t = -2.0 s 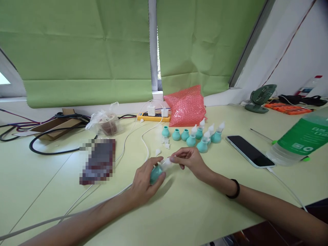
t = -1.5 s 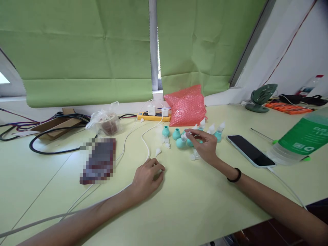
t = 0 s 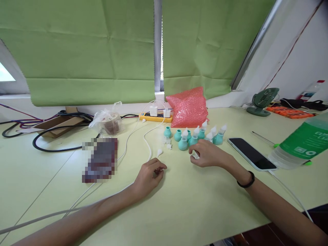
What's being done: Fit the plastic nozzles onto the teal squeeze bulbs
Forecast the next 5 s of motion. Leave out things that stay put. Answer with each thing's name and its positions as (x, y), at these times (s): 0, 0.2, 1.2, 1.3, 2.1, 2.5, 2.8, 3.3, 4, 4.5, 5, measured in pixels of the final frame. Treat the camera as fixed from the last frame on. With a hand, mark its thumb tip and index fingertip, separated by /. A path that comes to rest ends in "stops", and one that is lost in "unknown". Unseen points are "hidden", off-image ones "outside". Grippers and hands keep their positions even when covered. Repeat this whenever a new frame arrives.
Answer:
clear plastic nozzle base: (195, 155) (195, 157) (167, 168) (168, 168) (169, 169) (170, 168) (170, 169) (170, 169) (167, 168) stops
left hand: (161, 171)/(167, 170) (160, 171)/(167, 171) (165, 166)/(164, 164) (165, 166)/(164, 163) (164, 167)/(165, 167) (165, 168)/(167, 168) (165, 169)/(167, 168) (162, 170)/(168, 169) (165, 172)/(168, 165) stops
right hand: (193, 157)/(191, 156) (200, 160)/(195, 157) (171, 171)/(167, 166) (170, 171)/(166, 167) (169, 173)/(166, 170) (169, 171)/(166, 167) (170, 173)/(166, 168) (169, 172)/(166, 167) (169, 171)/(167, 166) stops

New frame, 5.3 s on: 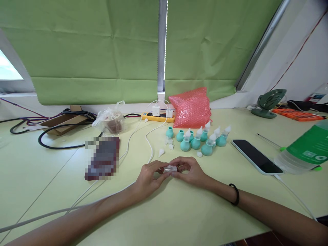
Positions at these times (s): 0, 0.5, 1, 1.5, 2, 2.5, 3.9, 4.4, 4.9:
teal squeeze bulb: (170, 133) (170, 133) (170, 133) (170, 133) (170, 133) (170, 133) (164, 121) (170, 167) (180, 165)
clear plastic nozzle base: (171, 169) (171, 169) (172, 170) (173, 174) (172, 169) (172, 170) (161, 157) (162, 159) (168, 163)
left hand: (168, 173)/(170, 166) (169, 173)/(167, 167) (167, 173)/(168, 169) (168, 175)/(171, 173) (169, 173)/(172, 167) (168, 175)/(171, 168) (162, 160)/(161, 153) (160, 161)/(163, 154) (165, 167)/(168, 160)
right hand: (172, 174)/(169, 166) (172, 174)/(167, 166) (171, 174)/(166, 166) (171, 179)/(167, 173) (173, 173)/(168, 173) (172, 174)/(168, 174) (167, 123)/(165, 120) (173, 170)/(171, 163) (177, 170)/(174, 164)

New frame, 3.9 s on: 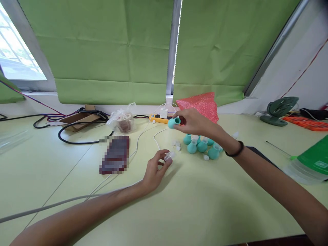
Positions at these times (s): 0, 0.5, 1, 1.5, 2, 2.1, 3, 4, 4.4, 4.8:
teal squeeze bulb: (173, 123) (178, 167) (188, 166) (189, 167) (188, 170) (188, 171) (188, 168) (185, 164) stops
clear plastic nozzle base: (170, 156) (170, 159) (176, 163) (177, 165) (177, 172) (177, 172) (176, 169) (174, 164) stops
left hand: (170, 160)/(169, 153) (169, 161)/(172, 154) (173, 166)/(176, 160) (175, 166)/(177, 163) (176, 175)/(180, 170) (176, 176)/(179, 170) (175, 175)/(180, 171) (173, 169)/(178, 166) (173, 169)/(178, 165) (174, 168)/(176, 164)
right hand: (176, 125)/(174, 122) (180, 170)/(179, 163) (185, 171)/(182, 164) (186, 168)/(184, 164) (184, 176)/(181, 172) (183, 179)/(181, 174) (181, 177)/(175, 162) (183, 171)/(181, 170) (184, 169)/(183, 169) (183, 168)/(181, 170)

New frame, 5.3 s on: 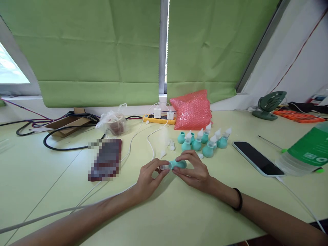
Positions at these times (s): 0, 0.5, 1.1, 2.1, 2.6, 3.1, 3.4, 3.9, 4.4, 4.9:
teal squeeze bulb: (178, 165) (172, 168) (161, 173) (160, 169) (163, 168) (161, 170) (160, 171) (161, 176) stops
clear plastic nozzle base: (165, 167) (163, 163) (162, 161) (166, 163) (172, 162) (170, 164) (170, 165) (171, 170) (169, 167) (168, 171)
white cone nozzle tip: (200, 155) hidden hidden hidden (179, 151) (178, 158) (178, 161) (178, 163) (176, 163) (175, 167)
left hand: (167, 171)/(170, 166) (162, 166)/(167, 165) (160, 166)/(159, 159) (165, 168)/(163, 158) (168, 170)/(169, 162) (166, 169)/(170, 159) (165, 170)/(171, 160) (172, 176)/(174, 163) (171, 173)/(172, 161) (171, 175)/(170, 167)
right hand: (177, 170)/(175, 172) (191, 148)/(194, 156) (198, 148)/(199, 155) (200, 159)/(203, 166) (181, 165)/(175, 156) (182, 168)/(174, 163) (182, 174)/(175, 166) (182, 182)/(174, 168) (179, 166)/(177, 162) (176, 170)/(171, 166)

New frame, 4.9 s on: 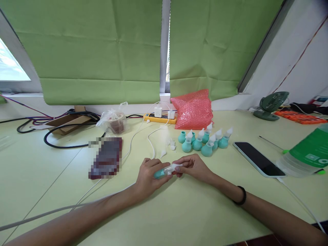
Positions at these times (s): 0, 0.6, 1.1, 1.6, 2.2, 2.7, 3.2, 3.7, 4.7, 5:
teal squeeze bulb: (160, 174) (161, 177) (162, 179) (163, 180) (162, 179) (160, 174) (177, 163) (198, 151) stops
clear plastic nozzle base: (169, 170) (169, 173) (170, 175) (170, 175) (170, 173) (170, 170) (184, 156) (200, 142) stops
white cone nozzle tip: (176, 167) (176, 169) (176, 173) (174, 172) (176, 169) (175, 168) (189, 149) (201, 135) (203, 139) (203, 139)
left hand: (171, 174)/(170, 166) (173, 177)/(172, 168) (173, 179)/(173, 170) (172, 176)/(172, 171) (173, 178)/(174, 168) (171, 173)/(176, 168) (169, 169)/(172, 156) (165, 169)/(172, 162) (165, 170)/(172, 166) (168, 180)/(176, 172)
right hand: (176, 170)/(171, 165) (175, 173)/(171, 168) (176, 168)/(182, 180) (173, 164)/(180, 180) (177, 159)/(181, 178) (175, 169)/(173, 169) (188, 150)/(189, 149) (200, 135)/(199, 136) (198, 139)/(198, 140) (201, 136)/(202, 129)

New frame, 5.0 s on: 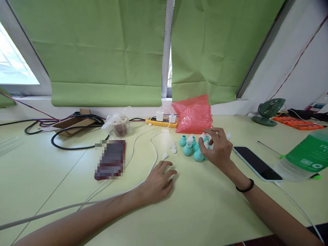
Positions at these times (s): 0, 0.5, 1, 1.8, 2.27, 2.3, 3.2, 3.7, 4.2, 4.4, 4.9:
white cone nozzle tip: (165, 156) hidden hidden (166, 170) (168, 168) (168, 168) (168, 171) (169, 170) (171, 169) (168, 168) (167, 168)
clear plastic nozzle base: (173, 146) hidden hidden (182, 167) (179, 168) (179, 168) stops
small white nozzle insert: (174, 151) hidden hidden hidden (187, 174) (187, 174) (191, 175) (194, 176) (194, 176) (194, 176) (191, 172)
left hand: (170, 182)/(178, 174) (168, 175)/(168, 163) (170, 174)/(174, 166) (163, 171)/(170, 168) (166, 171)/(173, 162) (166, 171)/(173, 162) (167, 172)/(175, 168) (168, 175)/(177, 170) (169, 170)/(172, 166) (166, 171)/(171, 166) (163, 169)/(168, 167)
right hand: (202, 140)/(203, 133) (163, 149)/(163, 149) (171, 170)/(169, 167) (181, 167)/(176, 163) (182, 172)/(175, 164) (182, 172)/(175, 163) (181, 162)/(176, 158) (193, 167)/(183, 161) (187, 160)/(183, 155) (189, 161)/(184, 159) (183, 170)/(180, 165)

